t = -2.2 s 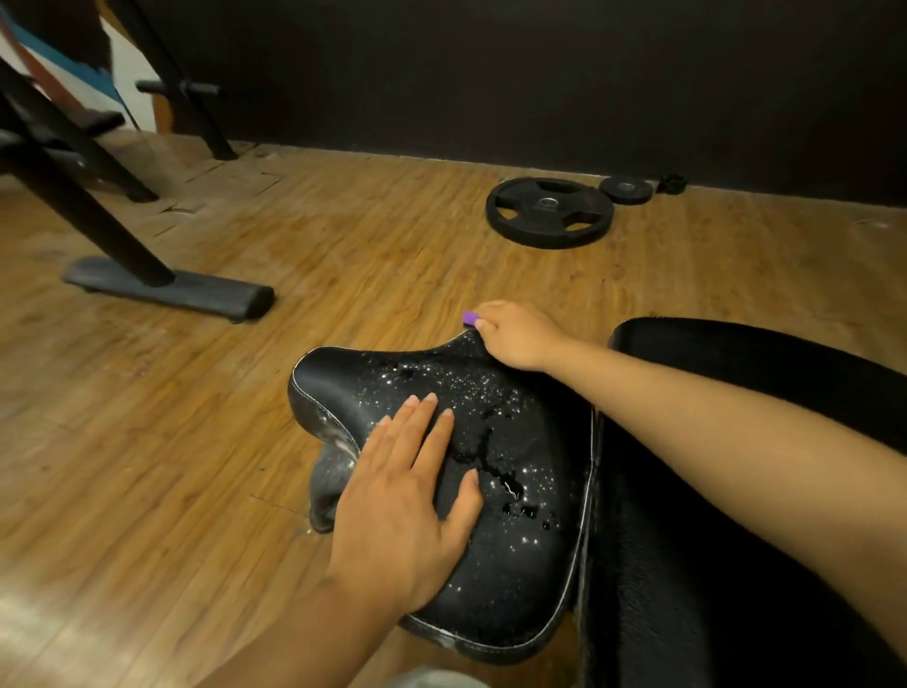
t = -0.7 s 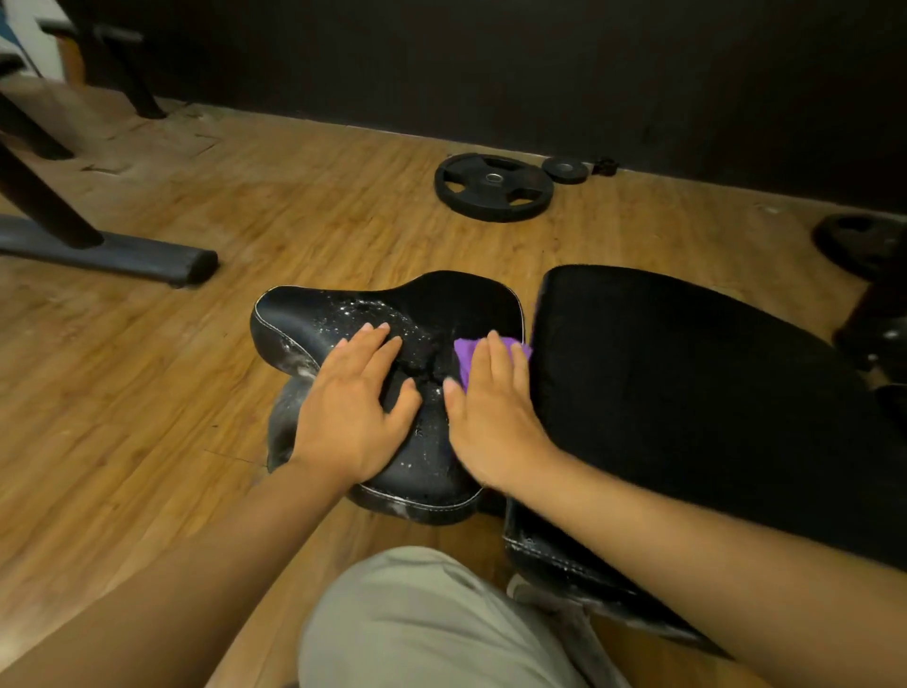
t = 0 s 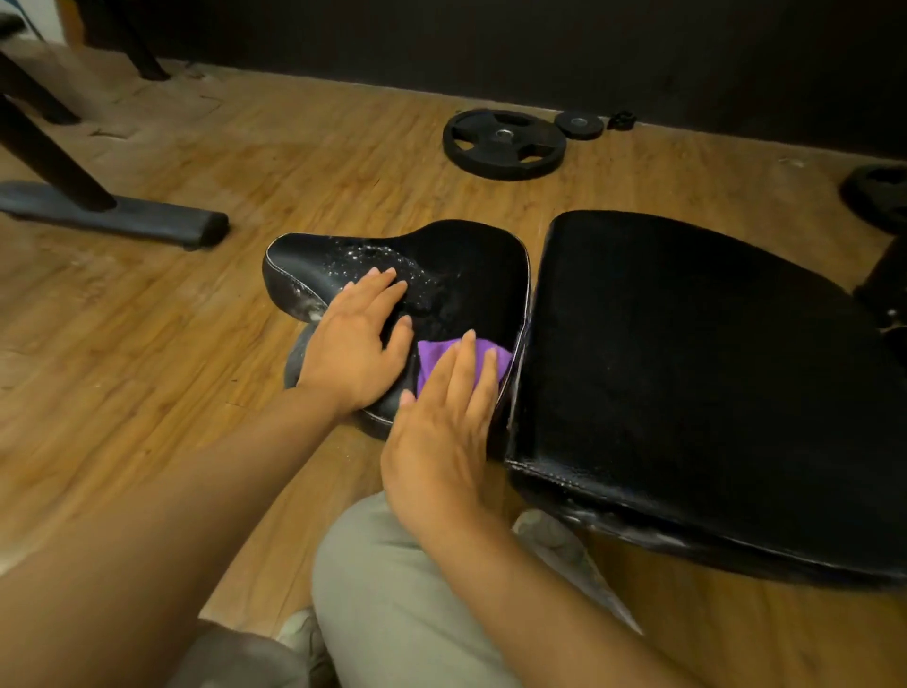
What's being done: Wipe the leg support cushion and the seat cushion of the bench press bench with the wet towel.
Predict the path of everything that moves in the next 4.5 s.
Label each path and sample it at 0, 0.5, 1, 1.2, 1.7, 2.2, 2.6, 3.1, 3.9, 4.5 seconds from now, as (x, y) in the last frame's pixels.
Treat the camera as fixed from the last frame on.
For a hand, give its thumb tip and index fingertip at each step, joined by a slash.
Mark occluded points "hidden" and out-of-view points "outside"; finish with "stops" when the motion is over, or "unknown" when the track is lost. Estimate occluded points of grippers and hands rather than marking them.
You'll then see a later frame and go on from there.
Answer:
purple towel: (461, 362) (486, 334) (491, 265) (492, 292) (467, 259) (419, 341) (410, 238) (383, 256) (370, 266) (410, 255)
left hand: (407, 312)/(400, 275) (397, 321)/(399, 282) (397, 319)/(399, 280) (400, 318)/(399, 279) (397, 321)/(398, 285) (378, 319)/(379, 280) (376, 320)/(370, 286) (367, 321)/(355, 285) stops
right hand: (411, 390)/(454, 357) (450, 352)/(494, 323) (462, 299)/(525, 265) (471, 318)/(522, 281) (448, 284)/(468, 249) (427, 379)/(403, 343) (410, 252)/(408, 225) (397, 267)/(376, 239) (384, 284)/(355, 259) (423, 276)/(398, 255)

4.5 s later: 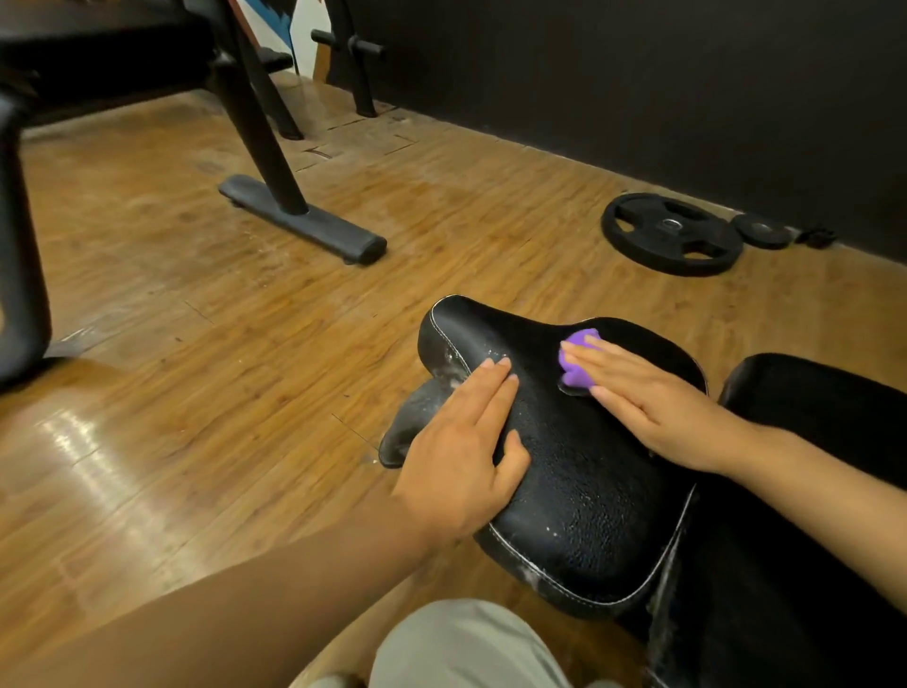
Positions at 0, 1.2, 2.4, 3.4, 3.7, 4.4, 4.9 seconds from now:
purple towel: (580, 359) (433, 328) (517, 482) (535, 417) (539, 401) (540, 423) (557, 426)
left hand: (519, 428)/(514, 376) (508, 519)/(500, 436) (484, 530)/(473, 364) (483, 524)/(476, 368) (484, 522)/(475, 367) (494, 524)/(475, 385) (501, 540)/(512, 400)
right hand: (590, 388)/(563, 351) (438, 332)/(424, 335) (534, 535)/(493, 492) unknown

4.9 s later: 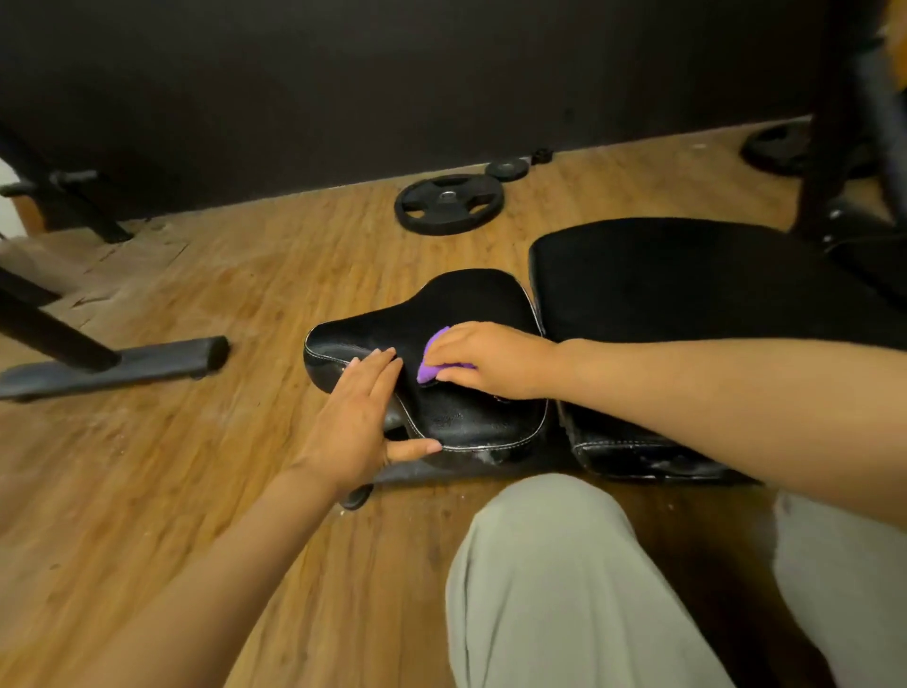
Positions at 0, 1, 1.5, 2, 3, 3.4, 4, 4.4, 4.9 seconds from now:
purple towel: (437, 356) outside outside outside outside outside outside outside outside
left hand: (446, 442)/(401, 364) outside outside outside outside outside outside outside outside
right hand: (436, 373)/(427, 375) outside outside outside outside outside outside outside outside

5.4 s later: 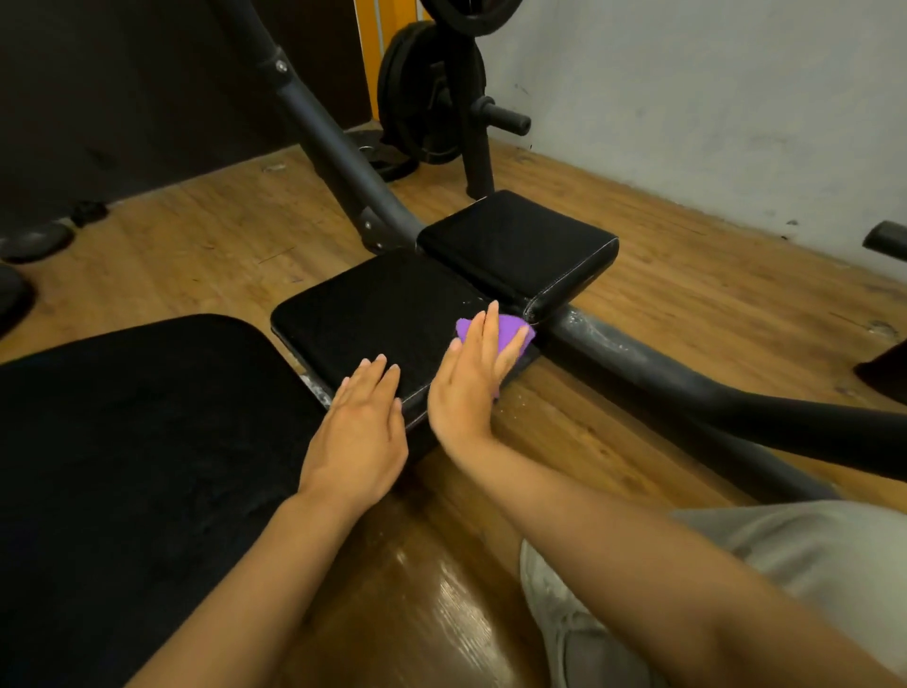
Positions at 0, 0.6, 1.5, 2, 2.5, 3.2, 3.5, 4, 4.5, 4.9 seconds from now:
purple towel: (496, 335) (467, 341) (488, 348) (416, 403) (417, 385) (385, 417) (329, 567) (262, 620) (346, 508) outside
left hand: (396, 392)/(392, 347) (396, 394)/(394, 350) (379, 398)/(384, 360) (303, 440)/(299, 396) (297, 452)/(292, 404) (244, 566)/(232, 493) (206, 593)/(193, 516) (149, 633)/(160, 549) outside/(89, 607) outside/(73, 635)
right hand: (459, 342)/(481, 311) (435, 357)/(428, 321) (463, 352)/(500, 328) (378, 428)/(401, 377) (379, 407)/(376, 366) (391, 421)/(383, 396) (273, 592)/(311, 521) (191, 675)/(283, 570) (302, 521)/(329, 460) outside

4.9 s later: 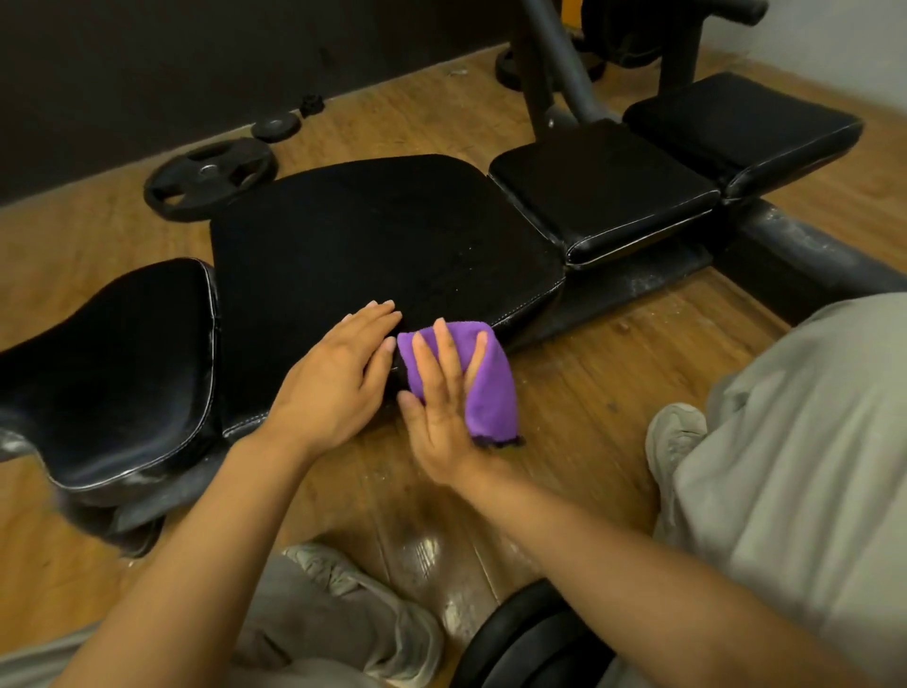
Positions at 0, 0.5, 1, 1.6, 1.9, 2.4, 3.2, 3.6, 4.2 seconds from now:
purple towel: (463, 377) (487, 342) (470, 347) (486, 349) (442, 369) (329, 430) (326, 429) (240, 445) (260, 410)
left hand: (391, 338)/(401, 301) (356, 357)/(363, 319) (452, 385)/(426, 335) (433, 364)/(451, 314) (431, 370)/(370, 335) (334, 403)/(282, 378) (320, 418)/(291, 442) (223, 453)/(201, 457) (262, 399)/(218, 388)
right hand: (407, 382)/(428, 328) (431, 364)/(437, 313) (478, 347)/(431, 314) (500, 333)/(469, 283) (478, 329)/(450, 286) (486, 298)/(453, 280) (478, 289)/(450, 276) stops

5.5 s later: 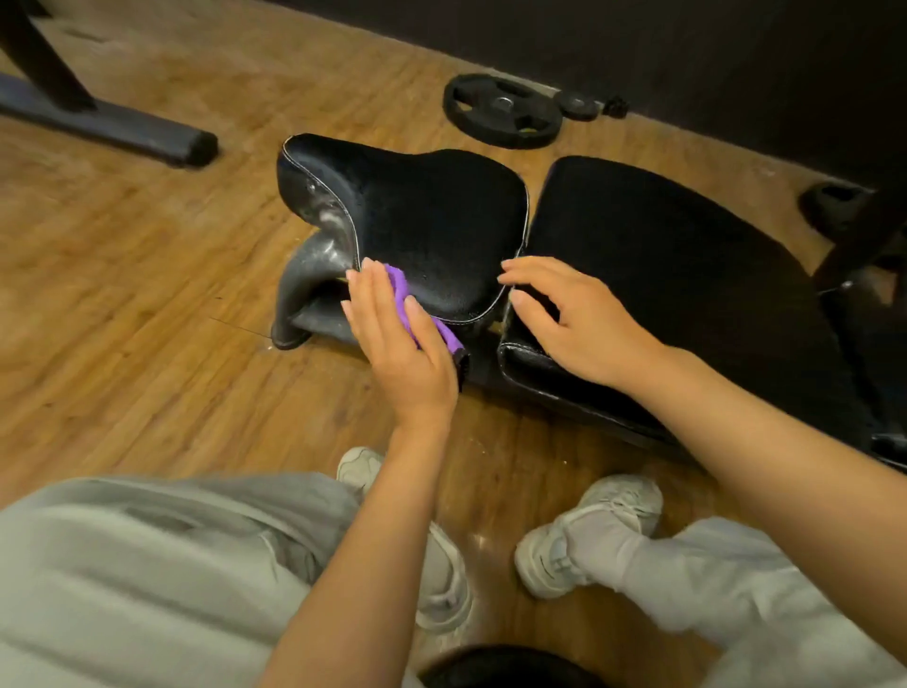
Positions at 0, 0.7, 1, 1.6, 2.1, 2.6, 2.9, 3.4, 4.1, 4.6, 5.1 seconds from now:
purple towel: (418, 315) (380, 285) (414, 302) (401, 293) (368, 216) (364, 188) (346, 195) (321, 166) (327, 168) (337, 168) (338, 187)
left hand: (409, 299)/(380, 267) (348, 266)/(332, 253) (418, 296)/(379, 279) (375, 251)/(348, 246) (315, 184)/(301, 212) (302, 155)/(274, 188) (311, 162)/(267, 170) (288, 125)/(311, 142) (292, 132)/(293, 127) (326, 123)/(329, 131) (367, 153)/(368, 153)
right hand: (513, 293)/(495, 273) (452, 250)/(439, 224) (450, 252)/(438, 226) (448, 251)/(437, 220) (443, 253)/(432, 221) (441, 253)/(428, 219) (440, 254)/(428, 221) (439, 256)/(427, 219) (437, 255)/(425, 221) (439, 254)/(430, 224) (447, 254)/(436, 221)

